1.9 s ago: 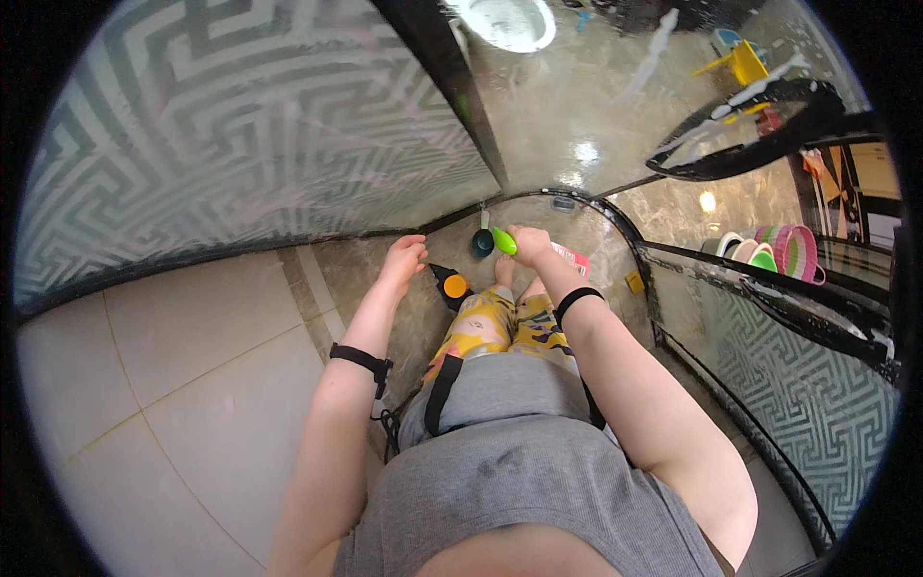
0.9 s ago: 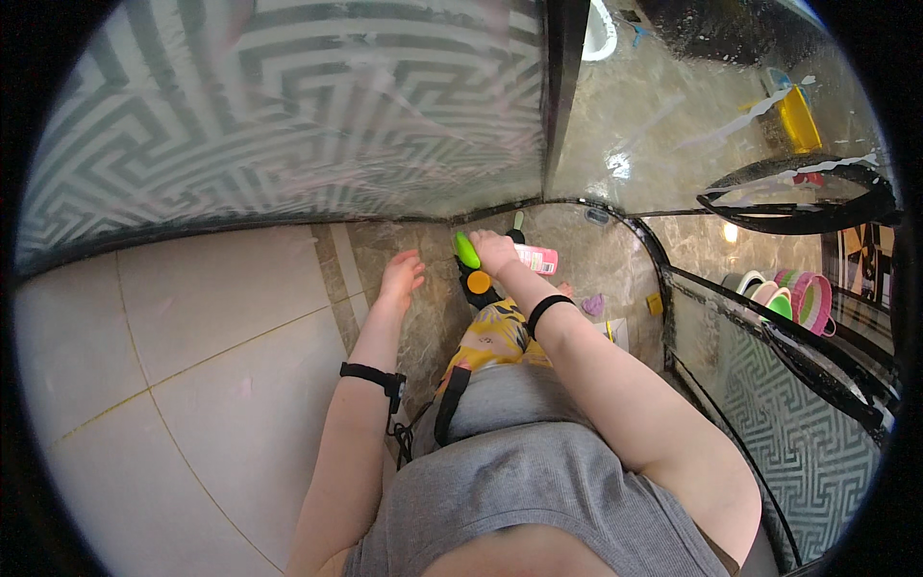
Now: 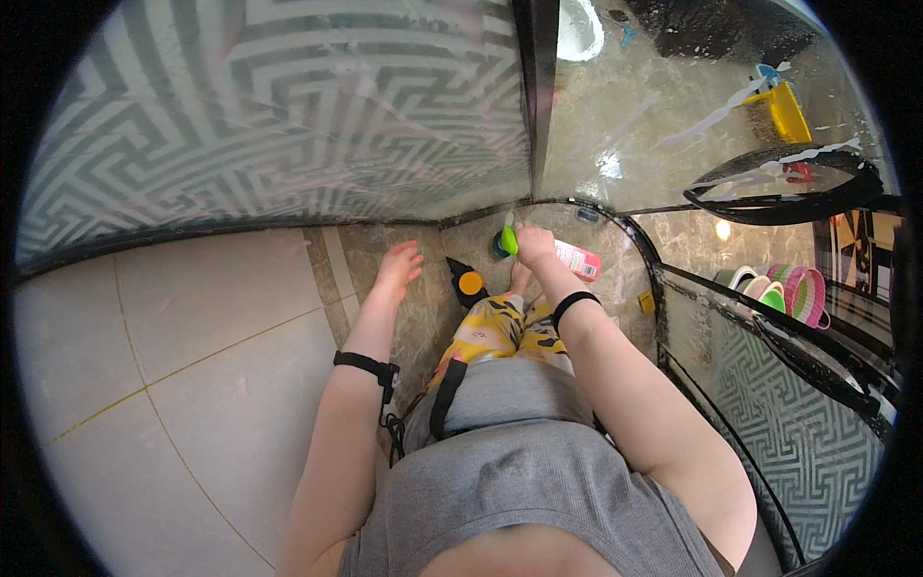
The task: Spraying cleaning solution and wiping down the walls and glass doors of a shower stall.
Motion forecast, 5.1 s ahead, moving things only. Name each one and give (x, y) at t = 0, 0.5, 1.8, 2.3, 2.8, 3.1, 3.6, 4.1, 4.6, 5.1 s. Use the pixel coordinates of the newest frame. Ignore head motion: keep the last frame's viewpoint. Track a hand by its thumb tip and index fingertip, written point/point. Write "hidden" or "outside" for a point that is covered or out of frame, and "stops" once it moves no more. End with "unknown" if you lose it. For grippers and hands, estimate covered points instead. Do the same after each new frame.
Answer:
pink spray bottle with green trigger: (557, 252) (526, 261) (547, 254) (565, 259) (583, 270) (601, 286) (615, 343) (613, 376) stops
black-framed sliding glass shower door: (692, 115) (692, 115) (692, 115) (692, 115) (692, 115) (692, 115) (670, 72) (684, 100) (662, 65) (587, 45)
left hand: (412, 248)/(414, 242) (408, 254)/(410, 249) (410, 250)/(411, 246) (422, 239)/(424, 234) (449, 230)/(452, 225) (495, 219)/(498, 215) (644, 237)/(652, 224) (676, 216)/(679, 208) (651, 206)/(645, 194) (610, 182)/(607, 173)
right hand: (518, 240)/(517, 230) (491, 264)/(490, 257) (510, 252)/(508, 242) (532, 241)/(533, 233) (549, 248)/(551, 237) (593, 279)/(603, 264) (631, 314)/(645, 312) (640, 360)/(644, 368) (638, 373)/(638, 381) (625, 385)/(621, 396)

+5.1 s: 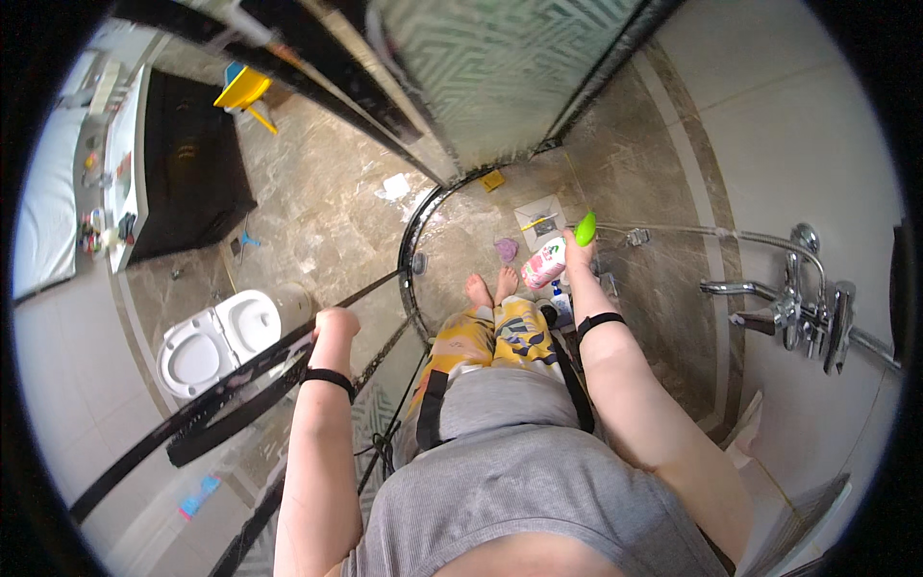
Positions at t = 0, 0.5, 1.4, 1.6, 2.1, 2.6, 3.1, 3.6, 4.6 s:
pink spray bottle with green trigger: (557, 254) (571, 272) (578, 388) (567, 377) (552, 395) (544, 374) (543, 381) (550, 324) (512, 358)
black-framed sliding glass shower door: (252, 447) (238, 432) stops
left hand: (351, 324)/(347, 320) (460, 250)/(449, 239) (586, 223)/(585, 208) (584, 238)/(585, 225) (592, 272)/(595, 257) (590, 293)/(593, 277) (586, 279)/(588, 262) (553, 292)/(559, 281) (557, 239)/(561, 232)
right hand: (566, 229)/(581, 227) (573, 235)/(582, 234) (604, 374)/(609, 375) (590, 363)/(597, 364) (584, 396)/(582, 401) (571, 361)/(583, 367) (566, 371)/(578, 383) (566, 322)/(582, 332) (534, 356)/(540, 371)

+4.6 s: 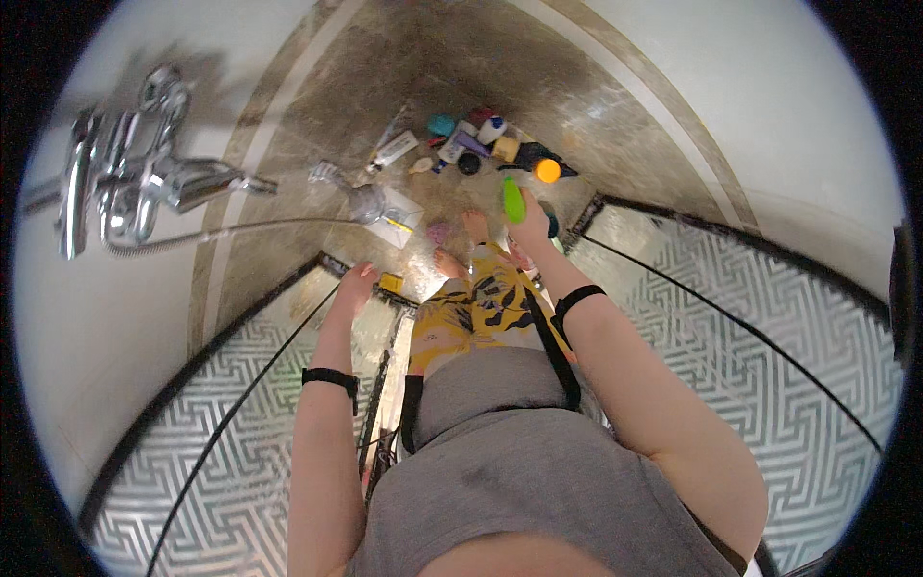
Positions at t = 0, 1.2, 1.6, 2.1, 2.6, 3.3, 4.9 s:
pink spray bottle with green trigger: (516, 234) (552, 377) (549, 381) (582, 361) (559, 362) (475, 195) (421, 234)
black-framed sliding glass shower door: (707, 418) (707, 418) (693, 451) (721, 428) (701, 351) stops
black-framed sliding glass shower door: (310, 540) (310, 540) (310, 540) (310, 540) (310, 540) (310, 540) (341, 525)
left hand: (382, 272)/(377, 263) (523, 215)/(521, 198) (528, 215)/(524, 199) (521, 205)/(520, 190) (505, 201)/(499, 187) (340, 249)/(334, 245) (406, 405)/(414, 412)
right hand: (501, 213)/(514, 190) (558, 352)/(575, 344) (552, 375)/(563, 362) (586, 353)/(592, 350) (573, 340)/(592, 338) (463, 208)/(444, 175) (405, 253)/(372, 229)

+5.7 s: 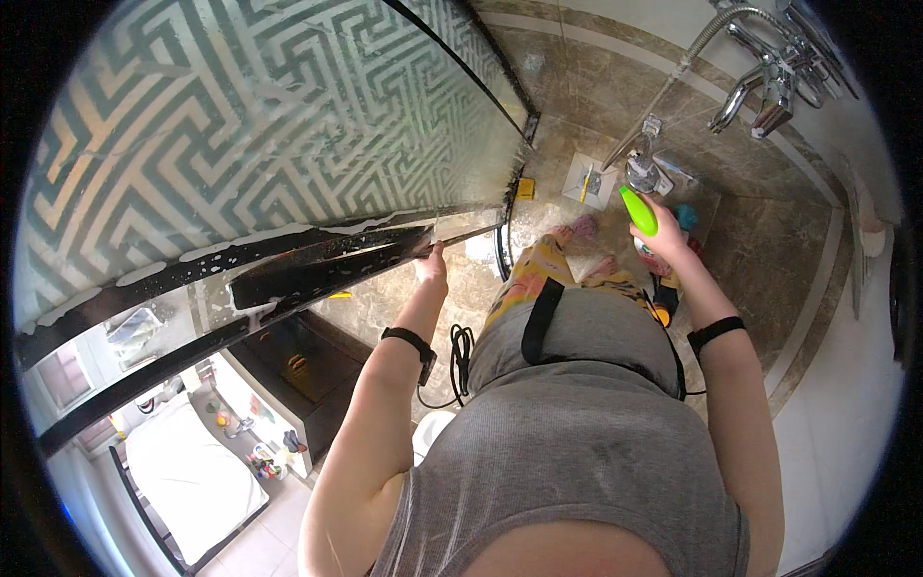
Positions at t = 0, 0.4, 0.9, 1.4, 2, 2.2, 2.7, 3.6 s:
pink spray bottle with green trigger: (648, 237) (644, 238) (682, 284) (661, 299) (668, 254) (658, 253) (640, 253) (631, 210)
black-framed sliding glass shower door: (296, 216) (298, 120) (298, 120) (298, 120) (298, 120) (298, 120) (298, 120) hidden
left hand: (441, 239)/(425, 242) (481, 225)/(471, 224) (618, 192)/(610, 189) (630, 218)/(625, 215) (622, 225)/(621, 218) (605, 220)/(604, 214) (595, 219)/(593, 213) (561, 209)/(568, 211)
right hand: (631, 226)/(636, 194) (638, 234)/(651, 204) (681, 270)/(704, 263) (669, 291)/(679, 296) (669, 245)/(679, 250) (661, 244)/(670, 250) (636, 252)/(646, 253) (626, 215)/(635, 207)

